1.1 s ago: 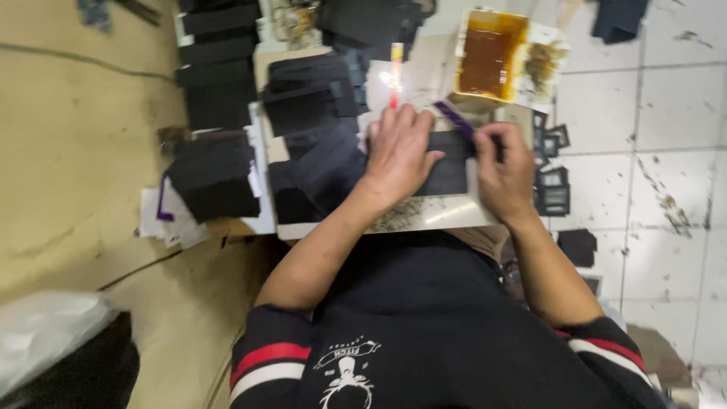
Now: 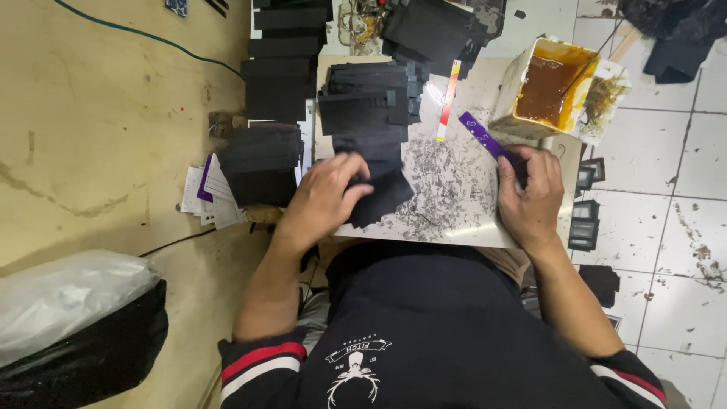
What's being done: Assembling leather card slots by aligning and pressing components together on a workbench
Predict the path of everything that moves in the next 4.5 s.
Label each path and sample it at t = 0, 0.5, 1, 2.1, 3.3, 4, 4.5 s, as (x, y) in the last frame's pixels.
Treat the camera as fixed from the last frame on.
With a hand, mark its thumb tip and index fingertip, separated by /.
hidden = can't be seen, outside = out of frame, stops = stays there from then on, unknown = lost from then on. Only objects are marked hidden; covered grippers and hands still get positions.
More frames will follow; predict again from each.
black leather card slot piece: (373, 198) (347, 208) (355, 206) (266, 163) (254, 165) stops
small dark pressing tool: (517, 168) (521, 173) (519, 178) (510, 173) (420, 146) stops
left hand: (370, 192)/(367, 178) (349, 196)/(350, 155) (357, 202)/(348, 187) (274, 143)/(259, 116) (376, 142)/(374, 128) (373, 139)/(374, 126) (368, 140)/(374, 126)
right hand: (504, 158)/(513, 152) (502, 158)/(517, 149) (503, 164)/(511, 155) (490, 160)/(501, 151) (417, 145)/(414, 133) (424, 139)/(420, 135) (422, 139)/(420, 133)

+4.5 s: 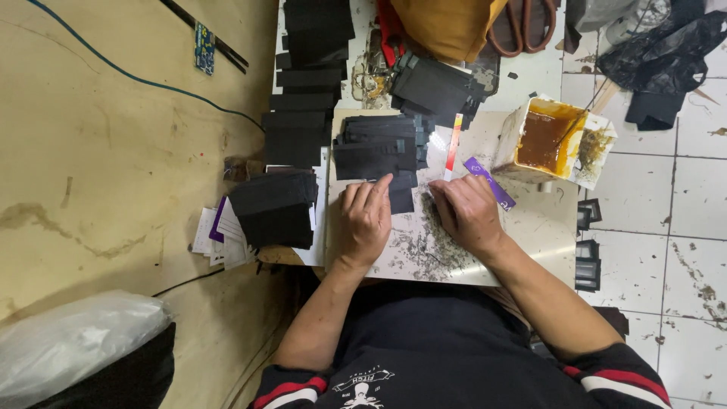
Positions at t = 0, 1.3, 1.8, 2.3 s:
small dark pressing tool: (437, 194) hidden hidden (550, 199)
left hand: (384, 190)/(390, 178) (395, 187)/(396, 179) (392, 191)/(390, 183) (437, 114)/(441, 100)
right hand: (434, 190)/(433, 185) (436, 199)/(435, 190) (507, 209)/(512, 201) (537, 193)/(554, 190)

